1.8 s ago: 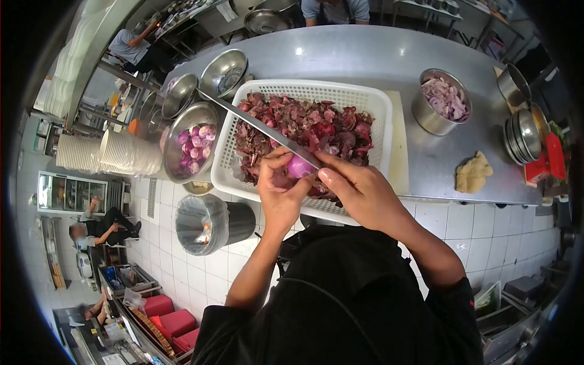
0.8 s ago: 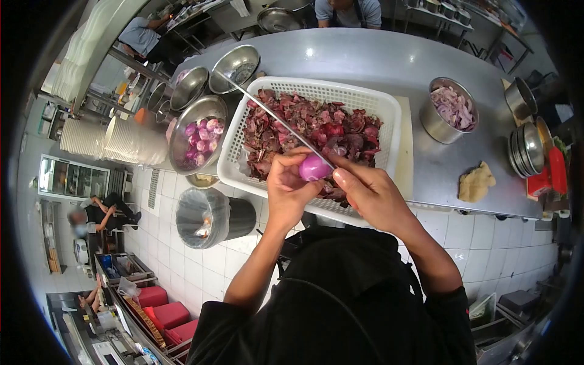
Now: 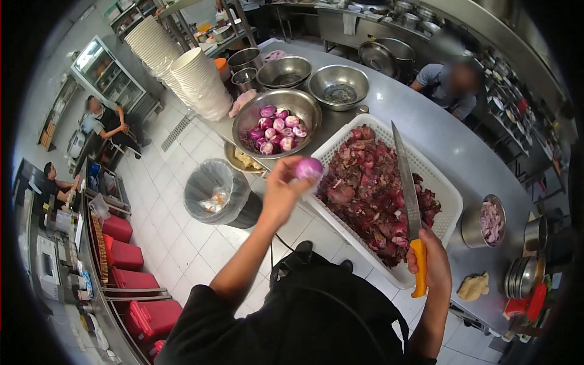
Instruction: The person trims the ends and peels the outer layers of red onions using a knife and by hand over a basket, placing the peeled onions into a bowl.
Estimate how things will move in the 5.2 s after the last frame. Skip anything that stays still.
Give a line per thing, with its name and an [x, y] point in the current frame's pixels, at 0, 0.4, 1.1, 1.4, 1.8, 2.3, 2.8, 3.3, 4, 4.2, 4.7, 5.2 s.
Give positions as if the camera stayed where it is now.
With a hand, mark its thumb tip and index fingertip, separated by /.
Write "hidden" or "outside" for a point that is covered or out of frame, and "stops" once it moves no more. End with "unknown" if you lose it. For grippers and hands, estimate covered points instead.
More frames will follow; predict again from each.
large knife with orange handle: [412, 208] [411, 201] [431, 229] [450, 234] [455, 238] [453, 243] [458, 248] [427, 222] [400, 227] [400, 226] [401, 208] [409, 207]
glossy purple onion: [308, 171] [267, 130] [278, 127] stops
small dark red onion: hidden hidden hidden hidden hidden hidden [400, 247] [381, 192] [374, 197] [376, 199] [383, 215] [397, 220]
left hand: [313, 180]/[303, 160] [272, 130]/[265, 121] [370, 213]/[387, 204] [397, 231]/[407, 229] [354, 209]/[362, 208] [393, 250]/[401, 250] [393, 251]/[407, 241] [381, 191]/[386, 175] [385, 196]/[386, 189] [390, 201]/[391, 191] [390, 224]/[394, 207] [394, 224]/[400, 201]
right hand: [423, 226]/[412, 228] [403, 222]/[408, 217] [419, 248]/[424, 242] [438, 254]/[442, 247] [446, 261]/[447, 252] [444, 264]/[445, 257] [449, 270]/[450, 261] [426, 261]/[431, 252] [409, 271]/[423, 251] [406, 268]/[423, 247] [404, 245]/[419, 225] [419, 237]/[409, 226]

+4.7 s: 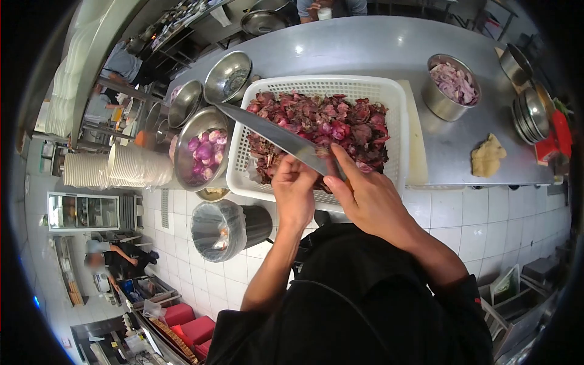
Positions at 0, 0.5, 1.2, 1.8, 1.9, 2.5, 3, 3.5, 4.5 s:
large knife with orange handle: [301, 149] [311, 140] [314, 145] [320, 144] [318, 148] [302, 167] [285, 162] [296, 141] [313, 144]
small dark red onion: [302, 164] [313, 160] [313, 165] [295, 164] [293, 165] [289, 170] [301, 172] [314, 174] [312, 170]
left hand: [316, 168]/[308, 149] [311, 167]/[306, 140] [303, 169]/[309, 150] [283, 168]/[293, 152] [284, 169]/[292, 153] [291, 170]/[290, 154] [300, 178]/[297, 161] [322, 187]/[309, 156] [300, 174]/[310, 153]
right hand: [331, 182]/[341, 148] [338, 163]/[336, 156] [340, 164]/[334, 158] [344, 166]/[343, 144] [343, 172]/[344, 154] [337, 197]/[343, 166] [325, 200]/[334, 166] [321, 174]/[333, 149] [338, 165]/[334, 164]

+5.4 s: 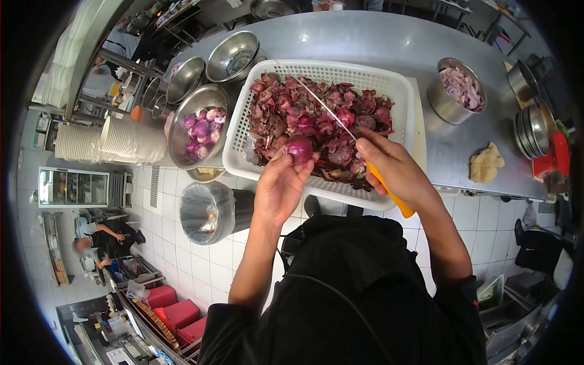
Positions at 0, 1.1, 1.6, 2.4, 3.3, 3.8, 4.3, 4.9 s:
large knife with orange handle: [340, 123] [283, 144] [294, 124] [319, 117] [330, 116] [335, 110] [333, 118] [326, 122]
small dark red onion: [299, 150] hidden [312, 149] [316, 149] [316, 155] [319, 154] [314, 153] [316, 147]
left hand: [284, 154]/[295, 138] [296, 150]/[310, 138] [300, 151]/[314, 136] [306, 154]/[312, 131] [310, 158]/[310, 134] [315, 161]/[314, 134] [311, 159]/[308, 136] [325, 153]/[308, 133]
right hand: [360, 144]/[355, 139] [331, 186]/[336, 136] [339, 166]/[335, 140] [354, 151]/[343, 138] [357, 144]/[342, 144] [364, 140]/[350, 136] [360, 144]/[349, 140] [361, 163]/[350, 139]

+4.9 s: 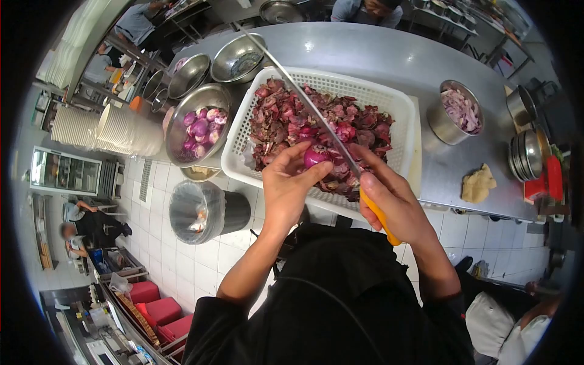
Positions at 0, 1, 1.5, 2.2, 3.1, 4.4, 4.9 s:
large knife with orange handle: [332, 136] [340, 133] [357, 123] [349, 133] [347, 128] [313, 127] [291, 146]
left hand: [327, 166]/[311, 144] [328, 173]/[319, 146] [320, 175]/[313, 144] [326, 168]/[318, 141] [309, 160]/[319, 141] [315, 161]/[317, 141] [326, 172]/[312, 142]
right hand: [364, 179]/[353, 154] [361, 161]/[346, 154] [372, 149]/[356, 151] [368, 162]/[360, 153] [371, 165]/[361, 152] [350, 177]/[353, 148] [337, 194]/[347, 151]

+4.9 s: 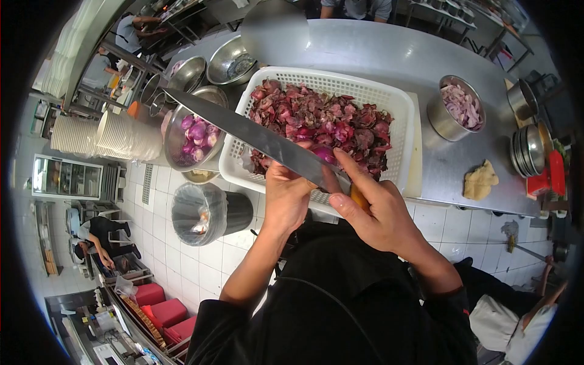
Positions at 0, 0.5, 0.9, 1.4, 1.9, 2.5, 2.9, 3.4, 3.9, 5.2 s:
large knife with orange handle: [285, 152] [289, 148] [330, 132] [344, 121] [341, 135] [349, 130] [339, 138] [353, 136] [364, 144] [347, 145]
small dark red onion: [320, 157] [319, 158] [318, 159] [319, 162] [312, 154] [316, 156] [320, 155] [322, 162] [314, 168] [321, 168]
left hand: [322, 176]/[308, 146] [321, 172]/[305, 149] [311, 169]/[308, 140] [306, 161]/[316, 144] [302, 156]/[311, 143] [306, 162]/[316, 145] [321, 164]/[311, 146] [304, 162]/[317, 156] [296, 165]/[314, 148] [311, 173]/[318, 148]
right hand: [333, 201]/[343, 155] [330, 193]/[336, 156] [354, 161]/[342, 149] [364, 152]/[351, 142] [369, 159]/[343, 166] [367, 151]/[360, 175] [363, 161]/[352, 186] [369, 158]/[364, 184] [376, 159]/[369, 146] [376, 166]/[374, 213]

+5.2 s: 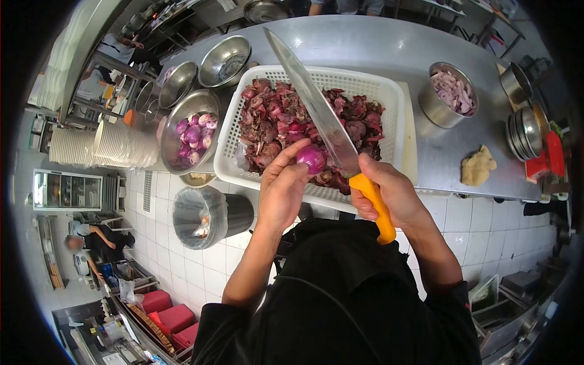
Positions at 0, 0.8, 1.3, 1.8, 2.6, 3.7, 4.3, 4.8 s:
large knife with orange handle: [334, 135] [334, 140] [325, 137] [339, 123] [333, 118] [416, 138] [413, 136] [357, 147]
small dark red onion: [311, 160] [306, 153] [310, 153] [277, 158] hidden hidden hidden hidden
large red onion with papery skin: [268, 153] [268, 153] [268, 153] [268, 153] [268, 153] [268, 153] [295, 134] [295, 135]
left hand: [301, 165]/[307, 141] [297, 158]/[298, 140] [302, 162]/[299, 141] [270, 162]/[272, 140] [231, 125]/[224, 106] [331, 166]/[339, 153] [310, 148]/[304, 114] [287, 126]/[293, 113]
right hand: [365, 153]/[367, 201] [360, 160]/[344, 150] [344, 160]/[330, 152] [358, 146]/[342, 142] [343, 144]/[344, 175] [407, 168]/[413, 143] [410, 175]/[413, 145] [378, 187]/[383, 159]

